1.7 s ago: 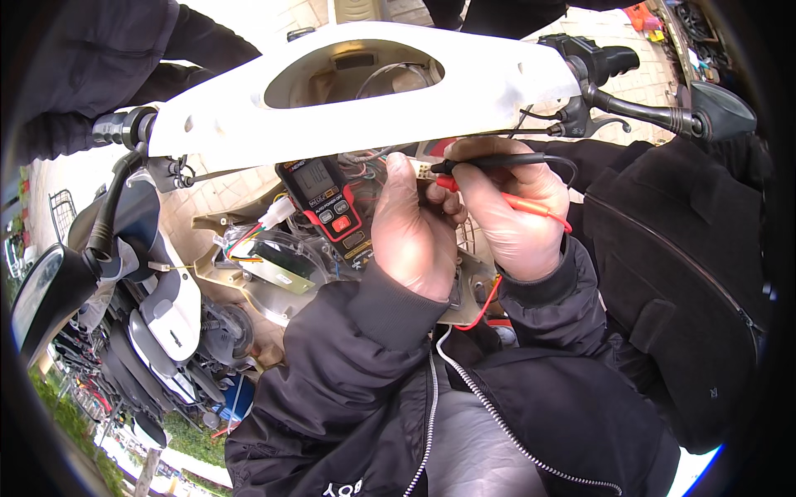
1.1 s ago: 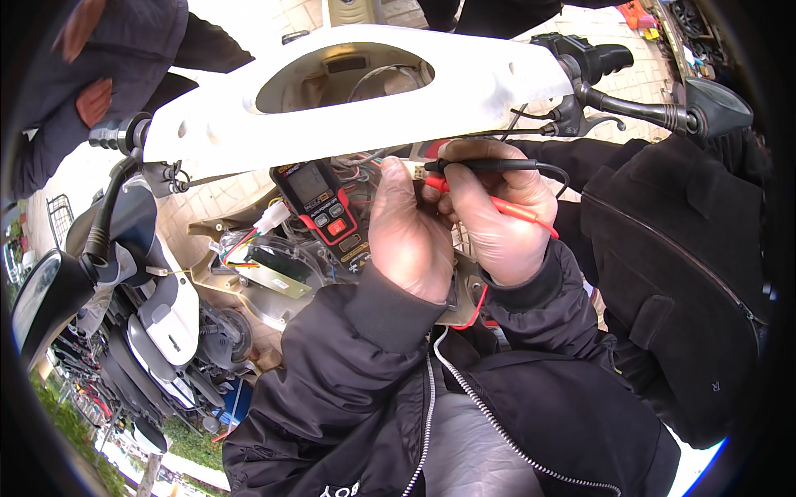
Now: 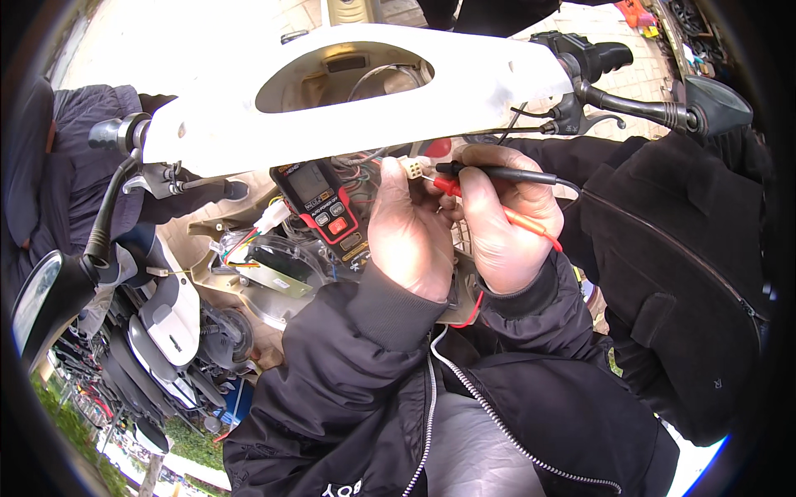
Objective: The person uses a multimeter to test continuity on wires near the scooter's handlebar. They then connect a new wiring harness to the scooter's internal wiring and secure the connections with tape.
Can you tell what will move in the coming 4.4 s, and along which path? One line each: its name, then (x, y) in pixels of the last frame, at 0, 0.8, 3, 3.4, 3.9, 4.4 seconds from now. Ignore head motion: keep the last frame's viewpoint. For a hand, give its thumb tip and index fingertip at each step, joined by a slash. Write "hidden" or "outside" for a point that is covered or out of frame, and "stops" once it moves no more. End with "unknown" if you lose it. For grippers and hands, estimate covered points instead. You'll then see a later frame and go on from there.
black and red multimeter: (322, 206) (322, 206) (322, 206) (322, 217) (255, 175) (250, 180)
red and black test probes: (498, 191) (492, 190) (512, 187) (513, 186) (511, 197) (507, 195)
cream multi-pin scooter connector: (417, 166) (415, 161) (415, 146) stops
left hand: (379, 160)/(418, 154) (391, 166)/(420, 148) (408, 273)/(305, 212) (374, 255)/(257, 200) (316, 229)/(299, 169) (278, 220)/(301, 170)
right hand: (460, 180)/(469, 154) (456, 180)/(466, 158) (493, 170)/(496, 144) (491, 174)/(489, 150) (489, 186)/(492, 162) (485, 185)/(484, 161)

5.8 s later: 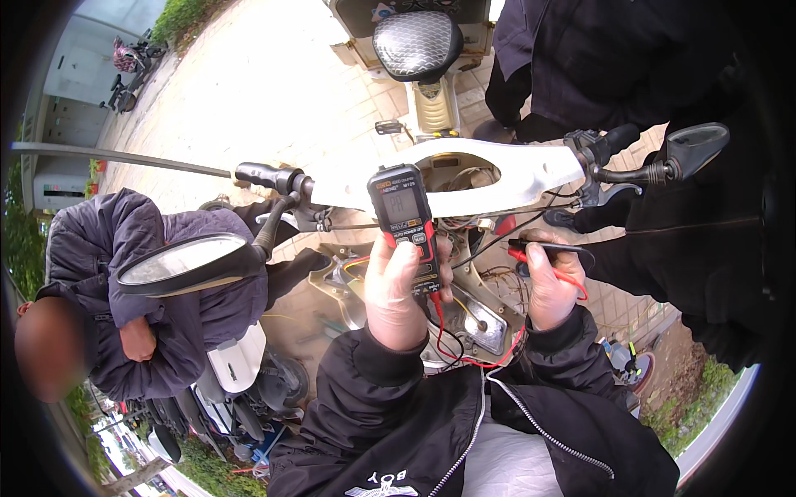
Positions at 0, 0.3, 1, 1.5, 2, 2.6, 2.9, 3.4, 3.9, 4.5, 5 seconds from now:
red and black test probes: (544, 256) (544, 255) (545, 241) (532, 231) (531, 231) (525, 229) (520, 230) (520, 236) (533, 240) (517, 257) (517, 250)
cream multi-pin scooter connector: (484, 224) (484, 224) (484, 224) (484, 224) (484, 224) (484, 224) (484, 224) (475, 231) (472, 237) stops
left hand: (408, 239)/(421, 225) (449, 264)/(431, 231) (455, 268)/(439, 241) (462, 266)/(442, 236) (461, 264)/(443, 230) (462, 264)/(445, 232) (465, 262)/(449, 233) (466, 262)/(460, 223) (463, 264)/(454, 214) (469, 268)/(459, 214) (470, 269)/(460, 213)
right hand: (531, 250)/(531, 234) (531, 248)/(533, 232) (524, 231)/(523, 217) (511, 228)/(509, 216) (508, 227)/(508, 217) (505, 226)/(502, 219) (503, 225)/(497, 225) (512, 224)/(491, 223) (517, 234)/(508, 225) (499, 250)/(496, 240) (497, 243)/(492, 232)

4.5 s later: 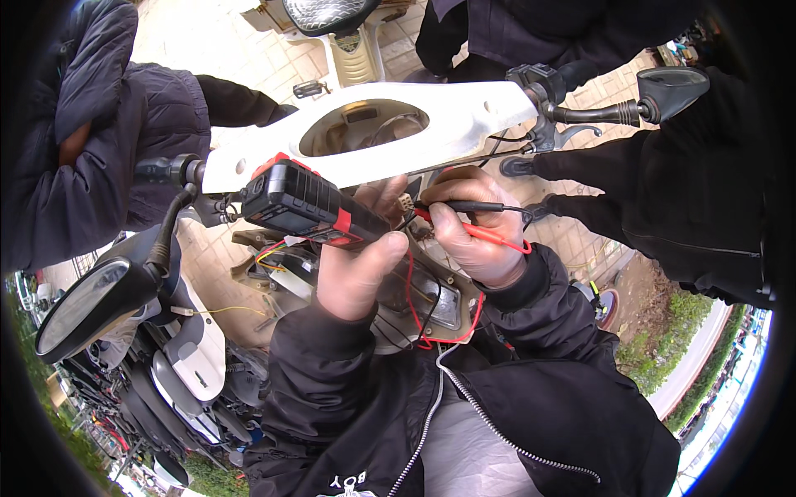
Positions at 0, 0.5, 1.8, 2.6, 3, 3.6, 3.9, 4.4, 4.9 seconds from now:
black and red multimeter: (311, 206) (315, 203) (317, 201) (340, 179) (341, 176) (343, 167) (342, 169) (341, 168) (312, 179)
red and black test probes: (463, 217) (462, 209) (452, 212) (466, 199) (467, 199) (467, 197) (467, 197) (465, 197) (459, 198)
cream multi-pin scooter connector: (405, 203) (407, 201) (401, 201) hidden hidden hidden hidden hidden (404, 184)
left hand: (403, 240)/(384, 173) (404, 240)/(385, 172) (400, 233)/(381, 170) (423, 220)/(407, 173) (423, 218)/(411, 177) (421, 211)/(419, 198) (420, 210)/(420, 198) (419, 209)/(420, 196) (399, 211)/(391, 174)
right hand: (439, 211)/(433, 200) (435, 202)/(427, 190) (428, 207)/(418, 192) (432, 197)/(436, 171) (432, 195)/(434, 178) (429, 195)/(428, 174) (428, 195)/(427, 175) stops

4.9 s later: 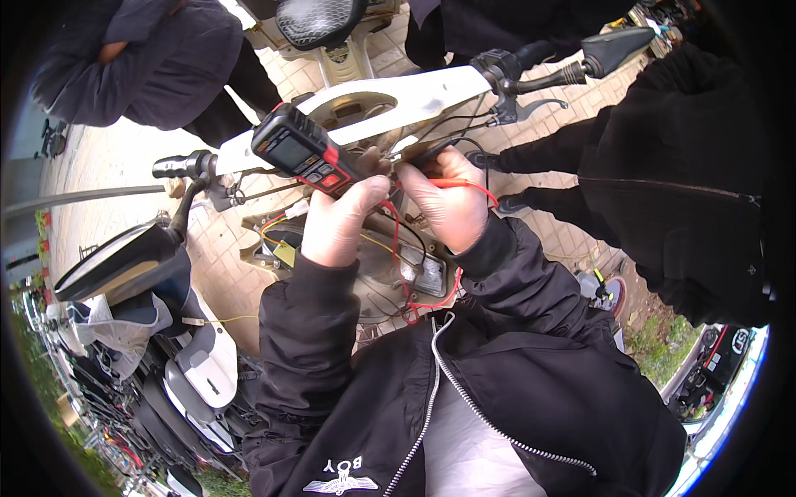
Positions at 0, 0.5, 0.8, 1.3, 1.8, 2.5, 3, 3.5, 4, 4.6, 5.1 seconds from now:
black and red multimeter: (306, 155) (303, 157) (306, 154) (308, 154) (426, 346) (364, 351) (385, 342) stops
red and black test probes: (433, 169) (430, 168) (434, 169) (438, 170) (495, 322) (406, 358) hidden hidden hidden hidden hidden
wiring harness with white plug: (296, 209) (296, 209) (296, 209) (296, 209) (296, 209) (296, 209) (284, 235) (272, 280) (298, 259) (335, 242) (348, 234)
bent black wire pick: hidden hidden hidden hidden hidden hidden hidden (455, 309) (461, 313) (470, 319) (428, 355)
left hand: (379, 178)/(373, 154) (377, 181)/(367, 148) (381, 181)/(371, 151) (380, 186)/(366, 148) (462, 368)/(455, 338) (294, 219)/(281, 193) (275, 247)/(285, 252) (276, 301)/(282, 275) (276, 267)/(309, 238) (330, 236)/(339, 233) (338, 231)/(350, 211)
right hand: (403, 171)/(399, 153) (402, 172)/(400, 157) (404, 171)/(401, 157) (415, 168)/(412, 152) (486, 333)/(431, 299) (384, 370)/(401, 344) (408, 304)/(401, 285) (462, 338)/(456, 329) (390, 291)/(390, 279) (494, 317)/(449, 317) (444, 352)/(402, 362)

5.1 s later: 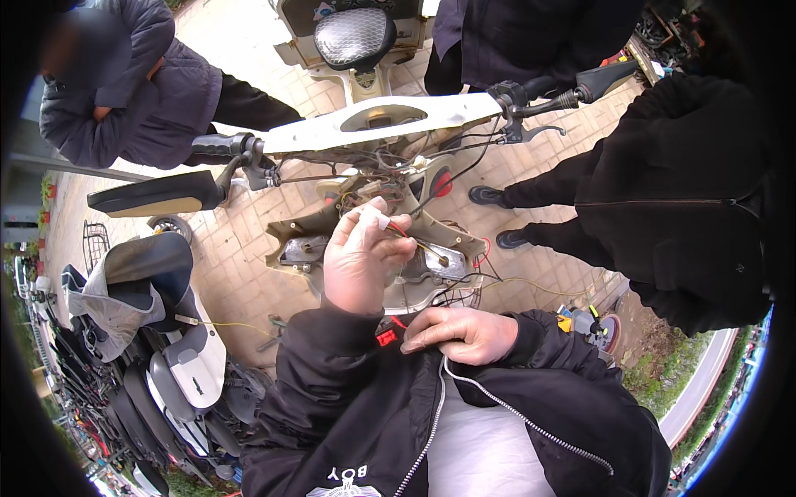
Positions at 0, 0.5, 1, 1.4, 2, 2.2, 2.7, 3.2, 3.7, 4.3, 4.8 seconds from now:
cream multi-pin scooter connector: (422, 160) (422, 160) (425, 160) (411, 191) (412, 195) (412, 194) (407, 177) stops
wiring harness with white plug: (376, 219) (368, 209) (374, 218) (388, 247) (391, 252) (383, 248) (383, 248) (386, 244) (386, 263) (388, 270) (438, 287)
bent black wire pick: (435, 344) (409, 313) hidden hidden hidden hidden (509, 196) (513, 240) (498, 234) (497, 235) (556, 315)
left hand: (368, 214)/(378, 202) (361, 205)/(371, 195) (366, 214)/(376, 199) (385, 244)/(392, 225) (387, 252)/(397, 233) (368, 245)/(390, 230) (366, 241)/(387, 230) (361, 240)/(384, 224) (375, 255)/(382, 219) (404, 269)/(406, 242) (453, 299)/(444, 264)
right hand: (449, 344)/(411, 348) (432, 325)/(405, 321) (426, 169)/(431, 154) (415, 194)/(417, 187) (427, 196)/(417, 187) (424, 195)/(414, 186) (525, 167)/(486, 171) (533, 261)/(532, 237) (517, 243)/(474, 218) (478, 243)/(462, 226) (481, 304)/(493, 296)

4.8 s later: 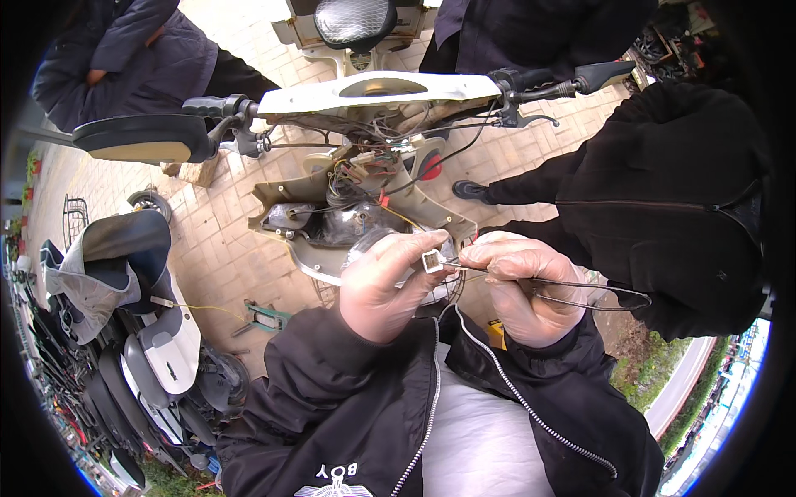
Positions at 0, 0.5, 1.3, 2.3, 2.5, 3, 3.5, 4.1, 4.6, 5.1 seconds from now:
bent black wire pick: (560, 287) (548, 298) (537, 280) (541, 303) (537, 304) (522, 329) (570, 266) (533, 257) (527, 257) (564, 272)
left hand: (446, 275)/(440, 236) (447, 281)/(441, 242) (427, 274)/(447, 242) (449, 266)/(443, 234) (447, 267)/(443, 236) (443, 265)/(437, 229) (442, 270)/(435, 232) stops
right hand: (481, 276)/(496, 265) (467, 277)/(476, 264) (466, 272)/(471, 259) (459, 267)/(471, 252) (456, 268)/(470, 254) (460, 285)/(467, 264) (471, 278)/(494, 252) (451, 272)/(468, 251) (455, 265)/(465, 247) (481, 273)/(492, 255)

